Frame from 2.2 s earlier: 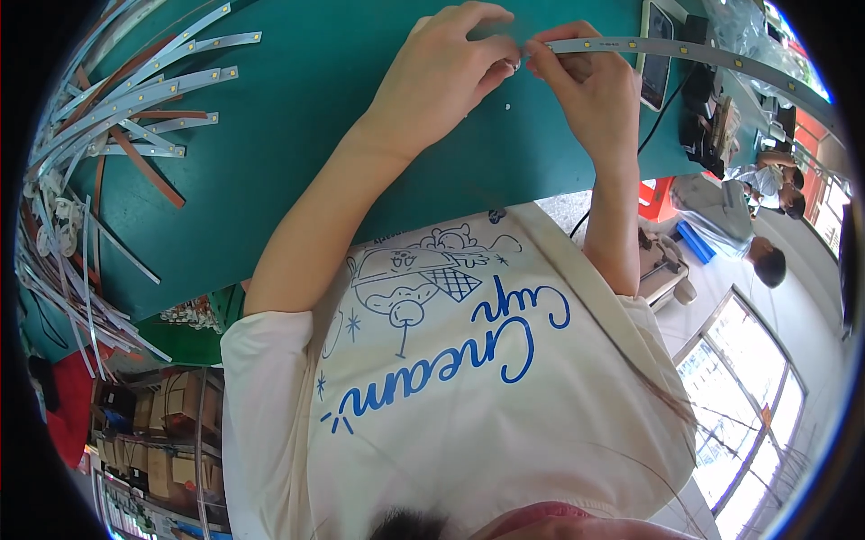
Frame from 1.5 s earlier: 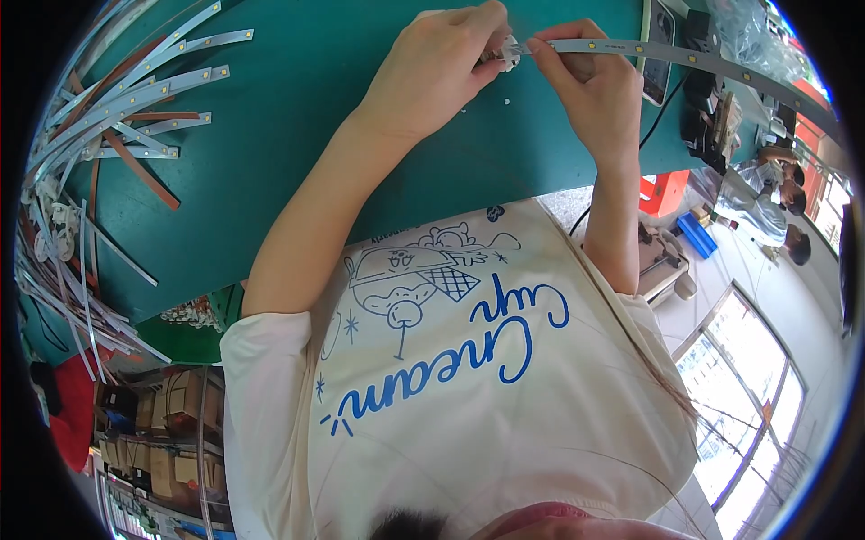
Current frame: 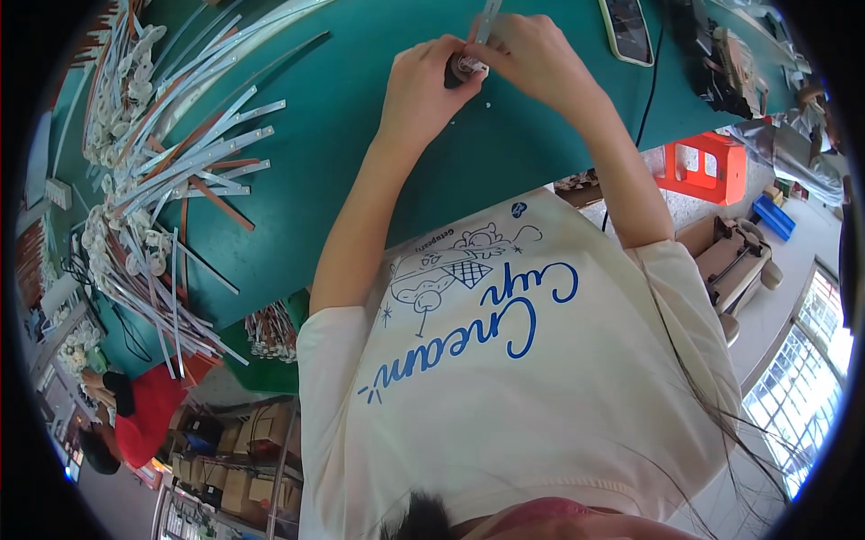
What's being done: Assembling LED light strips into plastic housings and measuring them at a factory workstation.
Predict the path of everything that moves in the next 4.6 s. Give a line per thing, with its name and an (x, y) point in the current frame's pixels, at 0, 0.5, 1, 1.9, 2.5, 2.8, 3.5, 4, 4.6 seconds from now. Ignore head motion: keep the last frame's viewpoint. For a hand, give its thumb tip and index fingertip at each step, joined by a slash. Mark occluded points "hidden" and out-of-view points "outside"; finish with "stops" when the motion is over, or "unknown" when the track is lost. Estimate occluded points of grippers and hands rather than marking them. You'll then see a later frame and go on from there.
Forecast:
LED strip with round white base: (487, 19) (515, 33) (512, 19) outside hidden hidden hidden hidden hidden
LED strip with round white base: hidden hidden hidden hidden hidden hidden (193, 166) (96, 122) outside
left hand: (481, 75)/(465, 54) (485, 74)/(468, 53) (474, 79)/(462, 50) (452, 68)/(438, 45) unknown
right hand: (470, 48)/(483, 42) (485, 59)/(486, 49) (470, 68)/(471, 56) (468, 62)/(469, 38) (481, 63)/(482, 47) (482, 63)/(481, 49) (487, 63)/(483, 50) (475, 56)/(472, 33) outside

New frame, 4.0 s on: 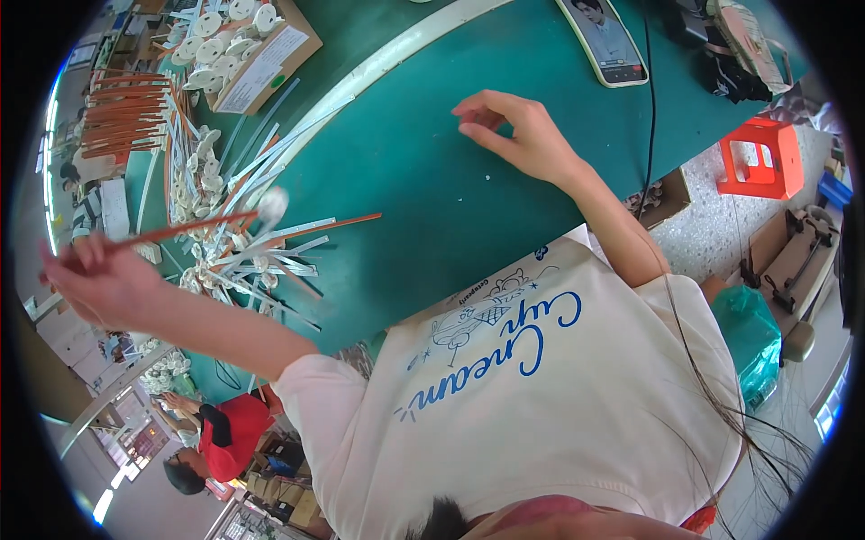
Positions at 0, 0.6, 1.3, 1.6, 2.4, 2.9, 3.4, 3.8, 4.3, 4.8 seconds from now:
LED strip with round white base: (182, 229) (488, 55) (573, 58) (575, 44) (557, 29) (573, 49) (443, 80) (167, 72) hidden hidden
left hand: (62, 248)/(62, 221) (459, 85)/(433, 54) (494, 126)/(477, 104) (496, 121)/(472, 96) (492, 116)/(466, 91) (492, 117)/(466, 91) (464, 123)/(433, 99) (193, 78)/(177, 82) (193, 73)/(177, 74) (264, 168)/(259, 147)
right hand: (467, 130)/(459, 109) (471, 59)/(458, 61) (501, 89)/(498, 87) (511, 78)/(512, 80) (488, 96)/(499, 89) (485, 104)/(493, 97) (468, 104)/(475, 83) (480, 112)/(482, 89) (476, 112)/(475, 94) (479, 110)/(476, 93)

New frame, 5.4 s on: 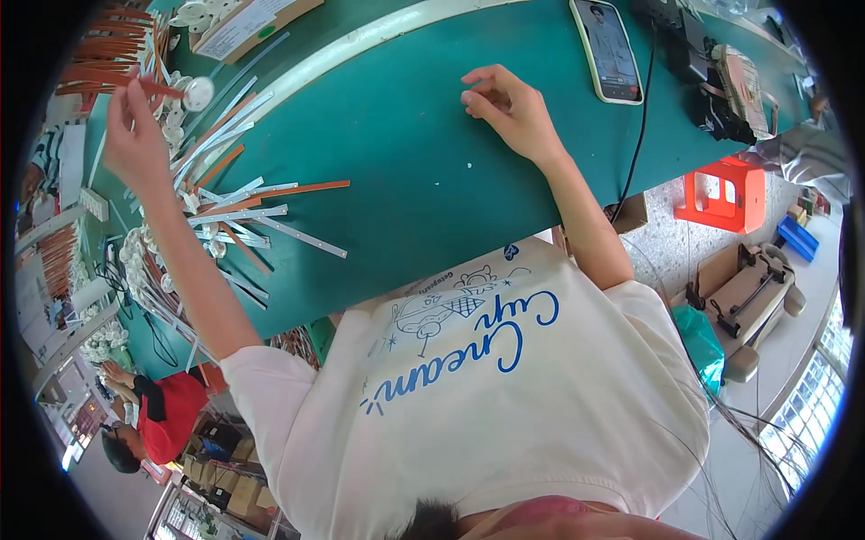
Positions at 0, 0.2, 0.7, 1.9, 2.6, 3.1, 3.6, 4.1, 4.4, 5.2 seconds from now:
LED strip with round white base: (160, 89) (400, 66) (558, 52) (586, 52) (588, 26) (574, 35) (576, 35) (530, 49) (514, 59) (579, 62)
left hand: (142, 83)/(149, 70) (382, 31)/(388, 16) (480, 123)/(477, 91) (477, 103)/(470, 75) (479, 102)/(469, 84) (482, 110)/(466, 85) (480, 106)/(466, 86) (479, 105)/(463, 82) (483, 92)/(461, 67) (493, 106)/(471, 73)
right hand: (465, 98)/(465, 83) (439, 101)/(441, 76) (499, 80)/(479, 91) (500, 78)/(503, 74) (498, 81)/(507, 74) (486, 81)/(497, 76) (490, 80)/(502, 77) (484, 78)/(498, 76) (485, 78)/(496, 75) (504, 84)/(514, 77)

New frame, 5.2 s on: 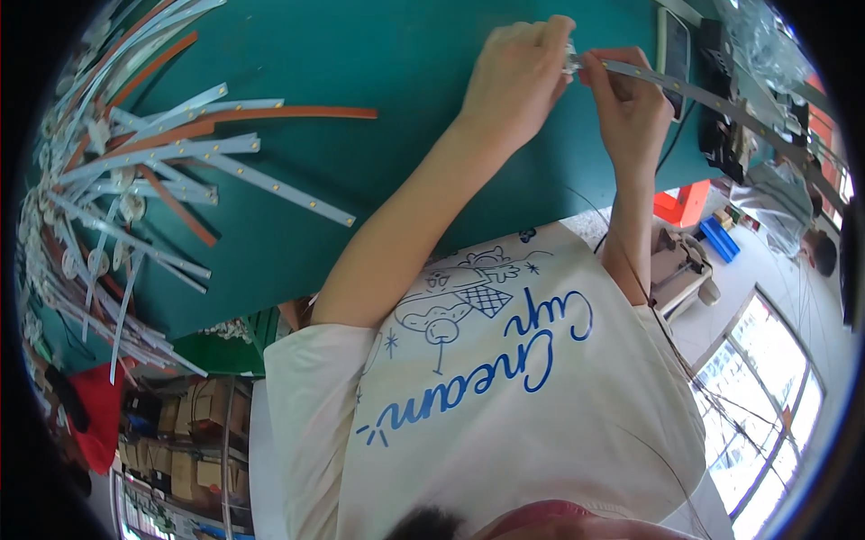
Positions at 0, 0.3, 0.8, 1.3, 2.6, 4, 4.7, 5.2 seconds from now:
LED strip with round white base: (683, 88) (700, 66) (687, 62) (683, 65) hidden hidden hidden hidden
LED strip with round white base: hidden hidden hidden hidden hidden (38, 203) (589, 1) (661, 66)
left hand: (562, 72)/(567, 32) (565, 65)/(571, 16) (565, 64)/(568, 18) (562, 63)/(572, 11) unknown
right hand: (590, 58)/(597, 55) (581, 53)/(587, 49) (588, 50)/(594, 49) (588, 48)/(591, 47) (551, 52)/(554, 42) (545, 56)/(551, 42) outside/(504, 2) (566, 39)/(551, 36)

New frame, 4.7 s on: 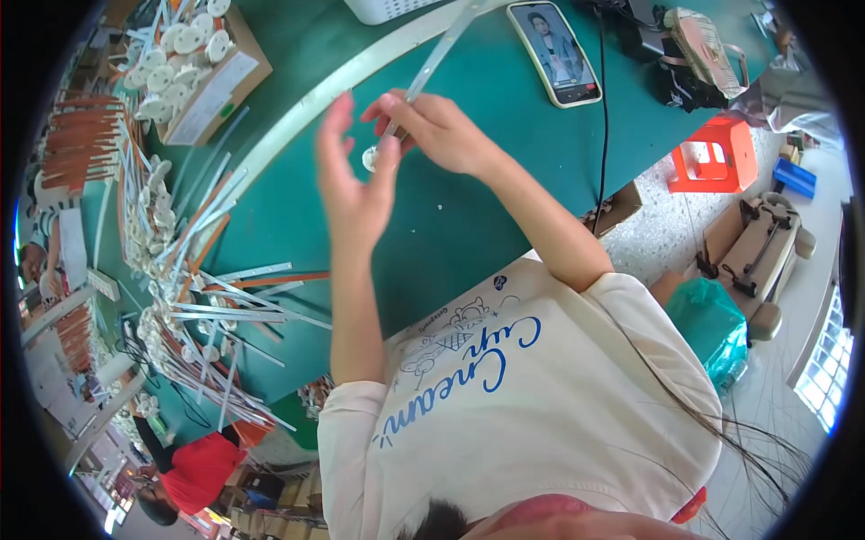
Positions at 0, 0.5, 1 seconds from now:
LED strip with round white base: (422, 77) (518, 70) (499, 52)
left hand: (367, 126)/(325, 90) (419, 157)/(405, 134) (430, 155)/(403, 128)
right hand: (380, 104)/(375, 127) (432, 117)/(429, 120) (430, 122)/(432, 115)

